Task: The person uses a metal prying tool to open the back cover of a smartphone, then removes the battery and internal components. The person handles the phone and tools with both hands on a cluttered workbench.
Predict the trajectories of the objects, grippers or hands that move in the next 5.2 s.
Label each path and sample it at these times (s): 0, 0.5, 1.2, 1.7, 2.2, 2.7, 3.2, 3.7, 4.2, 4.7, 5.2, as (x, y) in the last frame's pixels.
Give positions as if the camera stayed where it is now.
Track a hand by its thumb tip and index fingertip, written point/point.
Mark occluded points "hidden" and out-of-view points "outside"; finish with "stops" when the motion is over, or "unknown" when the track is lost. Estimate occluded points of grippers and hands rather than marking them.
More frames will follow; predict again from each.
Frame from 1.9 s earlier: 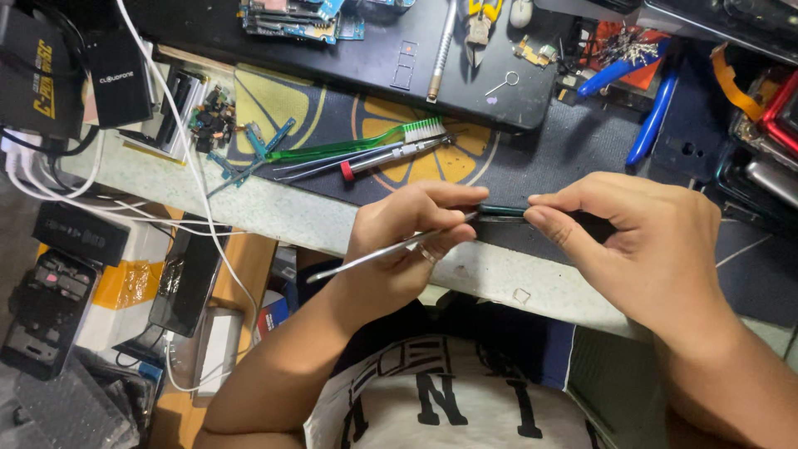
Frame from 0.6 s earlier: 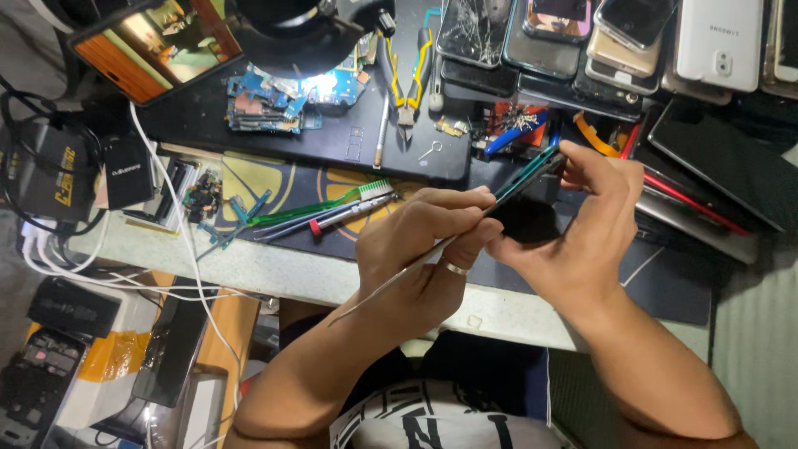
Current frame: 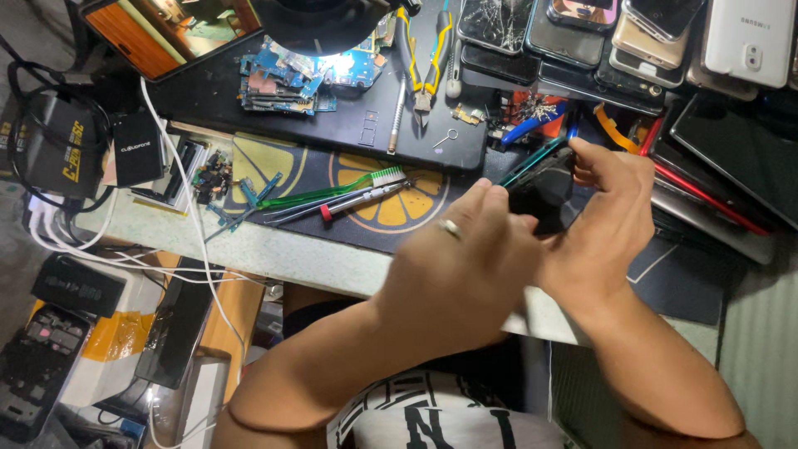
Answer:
metal prying tool: (524, 306) (504, 302) (479, 285) (555, 330) (545, 321) (552, 321) (411, 256) (441, 281) (455, 281) (437, 288) (365, 244)
smartphone body with battery: (540, 190) (550, 181) (536, 188) (534, 176) (540, 167) (542, 166) (540, 178) (566, 174) (553, 171) (545, 177) (541, 188)
dark teal phone back cover: (532, 162) (546, 164) (533, 174) (532, 161) (537, 155) (540, 154) (540, 161) (564, 158) (554, 156) (543, 156) (539, 174)
left hand: (526, 240)/(508, 237) (524, 227)/(532, 218) (493, 229)/(502, 233) (534, 210)/(524, 221) (548, 191)/(527, 200) (541, 209)/(523, 209) (489, 210)/(470, 206) (515, 239)/(494, 228) (495, 221)/(491, 214) (474, 227)/(464, 226) (438, 225)/(424, 212)
right hand: (508, 191)/(582, 148) (520, 196)/(572, 153) (508, 200)/(570, 153) (530, 184)/(564, 153) (537, 171)/(569, 148) (537, 177)/(570, 151) (513, 194)/(580, 155) (566, 181)/(624, 137) (565, 176)/(618, 138) (573, 168)/(621, 128) (580, 165)/(607, 133)

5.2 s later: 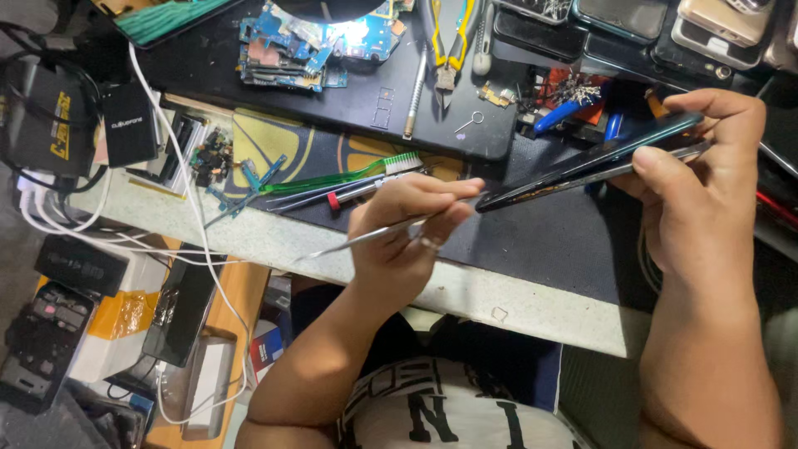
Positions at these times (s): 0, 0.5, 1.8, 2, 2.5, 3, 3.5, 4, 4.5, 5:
metal prying tool: (378, 233) (421, 267) (421, 234) (407, 258) (369, 254) (413, 321) (368, 229) (380, 241) (400, 208) (428, 328)
smartphone body with battery: (592, 177) (598, 173) (586, 168) (568, 179) (512, 208) (534, 243) (524, 233) (526, 236) (528, 238) (527, 230)
dark teal phone back cover: (591, 160) (596, 157) (584, 145) (567, 155) (513, 182) (531, 224) (525, 218) (528, 222) (530, 225) (526, 216)
left hand: (463, 215)/(448, 199) (489, 229)/(470, 218) (480, 204)/(463, 203) (470, 203)/(452, 207) (420, 211)/(413, 210) (461, 259)/(455, 239) (428, 231)/(411, 225) (454, 241)/(436, 231) (466, 222)/(434, 214) (471, 244)/(450, 241)
right hand: (642, 148)/(683, 108) (640, 143)/(682, 110) (632, 154)/(670, 110) (617, 173)/(657, 117) (565, 218)/(607, 177) (537, 270)/(555, 234) (531, 251)/(557, 232) (536, 253)/(557, 226) (539, 249)/(552, 231) (527, 245)/(546, 228)

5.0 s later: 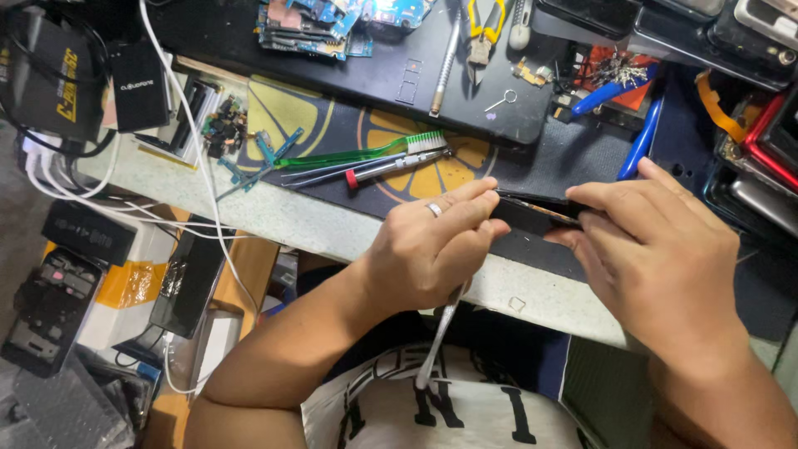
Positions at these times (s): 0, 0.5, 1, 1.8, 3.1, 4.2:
metal prying tool: (446, 318) (435, 304) (394, 242) (459, 344) (313, 317) (455, 266)
smartphone body with battery: (561, 220) (555, 227) (538, 271) (549, 276) (378, 213) (677, 134)
dark teal phone back cover: (561, 205) (557, 208) (548, 231) (561, 201) (549, 223) (521, 223)
left hand: (497, 232)/(476, 228) (493, 238)/(476, 234) (490, 215)/(464, 210) (468, 283)/(483, 267) (325, 251)/(317, 242) (449, 225)/(460, 205)
right hand: (557, 236)/(582, 219) (559, 245)/(570, 220) (542, 291)/(551, 256) (596, 190)/(603, 167) (590, 195)/(587, 189) (668, 175)/(681, 110)

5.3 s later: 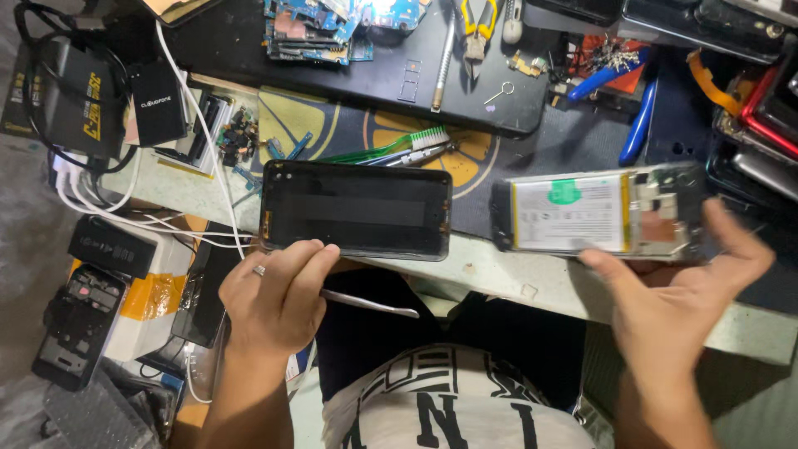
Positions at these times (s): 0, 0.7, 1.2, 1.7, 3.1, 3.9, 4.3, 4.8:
metal prying tool: (343, 298) (439, 333) (680, 391) (496, 284) (410, 163) (400, 203) (396, 222) (420, 161)
smartphone body with battery: (596, 215) (512, 214) (512, 214) (512, 214) (493, 198) (554, 214) (529, 192) (504, 202)
dark teal phone back cover: (357, 210) (468, 248) (756, 307) (670, 236) stops
left hand: (310, 270)/(329, 243) (414, 288)/(429, 270) (644, 330)/(656, 317) (479, 258)/(492, 242) (402, 178)/(391, 163) (530, 225)/(533, 177) (424, 200)/(425, 196) (414, 175)/(412, 163)
right hand: (591, 252)/(710, 216) (625, 254)/(631, 244) (762, 314)/(761, 321) outside (545, 253)/(553, 163) (591, 211)/(668, 111) (524, 255)/(544, 148) (519, 252)/(501, 166)

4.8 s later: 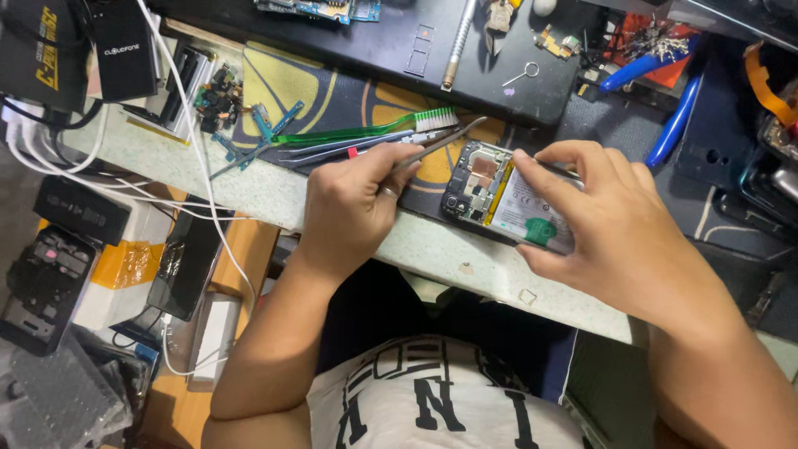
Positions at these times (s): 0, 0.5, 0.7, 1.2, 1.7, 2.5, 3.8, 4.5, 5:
metal prying tool: (426, 150) (381, 167) (370, 170) (407, 156) (337, 175) stops
silver screwdriver with red cap: (405, 141) (405, 141) (405, 141) (405, 141) (404, 133) (414, 120) (371, 86) (669, 35) (649, 30)
left hand: (416, 163)/(415, 149) (405, 172)/(392, 147) (352, 186)/(352, 165) (386, 175)/(394, 154) (374, 149)/(373, 134) (366, 144)/(357, 132) (330, 124)/(312, 116) (673, 51)/outside (665, 90)/outside
right hand: (526, 253)/(516, 158) (530, 243)/(515, 165) (532, 242)/(518, 167) (533, 244)/(523, 171) (537, 241)/(523, 167) (490, 174)/(490, 129) (417, 144)/(426, 130) (628, 108)/(652, 86) (633, 111)/(656, 99)

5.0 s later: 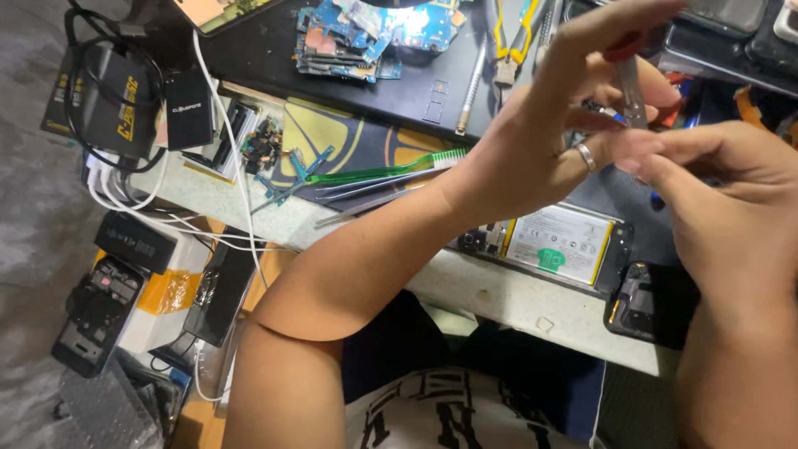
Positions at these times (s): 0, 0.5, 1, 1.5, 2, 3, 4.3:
silver screwdriver with red cap: (630, 90) (616, 93) (606, 88) (602, 90) (607, 93) (593, 83) (626, 127)
left hand: (648, 135)/(651, 18) (602, 138)/(627, 9) (635, 133)/outside (625, 140)/(618, 6) (620, 132)/(630, 14) (617, 124)/(592, 6) (609, 132)/(660, 65)
right hand: (629, 153)/(648, 143) (632, 165)/(645, 144) (622, 169)/(639, 147) (646, 155)/(644, 159) (711, 91)/(705, 88) (624, 153)/(637, 128) (635, 141)/(655, 138)

